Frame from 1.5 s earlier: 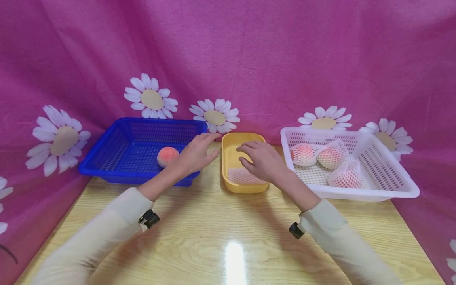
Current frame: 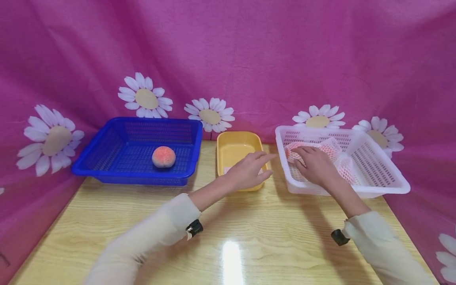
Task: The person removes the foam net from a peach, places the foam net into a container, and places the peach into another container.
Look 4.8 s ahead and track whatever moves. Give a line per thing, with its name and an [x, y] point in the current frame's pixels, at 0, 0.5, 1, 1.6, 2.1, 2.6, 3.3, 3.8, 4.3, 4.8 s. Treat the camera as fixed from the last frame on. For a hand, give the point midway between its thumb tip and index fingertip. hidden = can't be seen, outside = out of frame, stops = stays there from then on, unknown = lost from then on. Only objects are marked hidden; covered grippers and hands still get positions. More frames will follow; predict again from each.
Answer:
peach: [346, 173] hidden hidden [340, 175] [341, 174] [342, 171] [342, 159] [336, 150] [329, 146] [322, 148]
white foam net: [345, 169] hidden hidden [337, 174] [339, 172] [340, 170] [339, 159] [332, 151] [323, 148] [314, 149]
left hand: [274, 163] [290, 168] [300, 174] [304, 178] [305, 181] [304, 181] [305, 181] [305, 180] [305, 180] [291, 166]
right hand: [292, 155] [310, 163] [321, 169] [334, 172] [335, 171] [335, 167] [333, 157] [326, 150] [318, 145] [311, 144]

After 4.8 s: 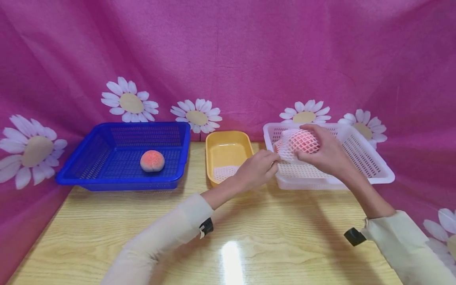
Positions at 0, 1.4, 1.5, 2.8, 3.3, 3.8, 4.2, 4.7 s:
peach: [305, 144] [287, 150] [286, 151] [257, 155] [243, 146] [229, 142] [220, 142] [210, 142]
white foam net: [297, 145] [275, 156] [274, 156] [259, 157] [257, 153] [245, 151] [234, 154] [221, 157]
left hand: [279, 163] [270, 155] [270, 155] [256, 156] [245, 148] [232, 143] [223, 143] [212, 143]
right hand: [297, 140] [279, 147] [278, 147] [269, 148] [268, 145] [259, 143] [252, 143] [245, 146]

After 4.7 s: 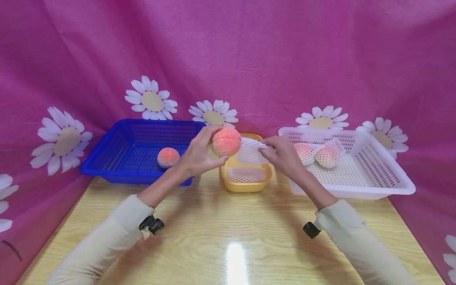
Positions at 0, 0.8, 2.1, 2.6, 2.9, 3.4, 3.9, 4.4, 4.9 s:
peach: [227, 142] [218, 140] [206, 139] [203, 138] [200, 139] [194, 139] [185, 138] [180, 139] [173, 142]
white foam net: [252, 151] [242, 157] [238, 168] [237, 170] [237, 169] [246, 169] stops
left hand: [229, 143] [221, 141] [210, 139] [207, 139] [204, 140] [198, 139] [189, 139] [184, 140] [179, 143]
right hand: [260, 148] [250, 154] [243, 174] [245, 170] [243, 169] [233, 163] [216, 166] [204, 168] [194, 170]

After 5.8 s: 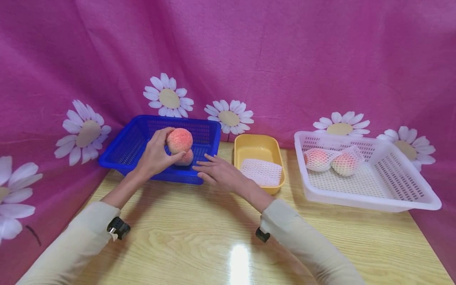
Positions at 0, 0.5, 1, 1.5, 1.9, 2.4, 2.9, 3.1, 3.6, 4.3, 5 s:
peach: [180, 141] [172, 143] [164, 146] [162, 151] [163, 155] [163, 158] [164, 160] [164, 160] stops
left hand: [184, 142] [177, 143] [170, 146] [166, 148] [167, 152] [168, 156] [169, 158] [168, 157] [168, 155] [176, 145] [198, 140]

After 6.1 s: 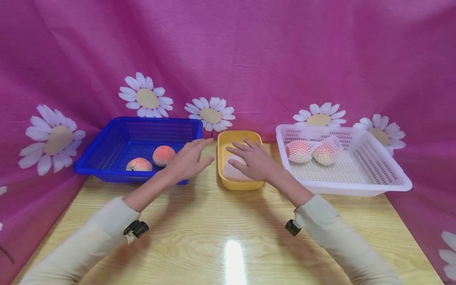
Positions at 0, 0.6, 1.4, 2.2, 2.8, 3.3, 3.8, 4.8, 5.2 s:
left hand: [217, 148] [241, 153] [263, 163] [276, 166] [290, 172] [299, 174] [303, 175] stops
right hand: [231, 155] [248, 151] [270, 148] [286, 146] [290, 150] [296, 151] [299, 151] [298, 153] [298, 155]

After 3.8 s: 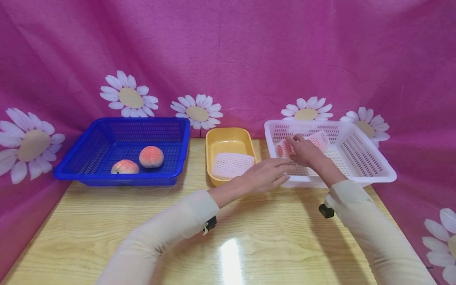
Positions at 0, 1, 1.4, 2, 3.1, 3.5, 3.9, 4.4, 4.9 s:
peach wrapped in foam net: [286, 149] [288, 151] [289, 151] [289, 152] [291, 143] [291, 138] [289, 136] [287, 132] [281, 135]
right hand: [288, 147] [287, 149] [287, 151] [286, 154] [289, 145] [290, 140] [290, 136] [287, 133] [281, 135]

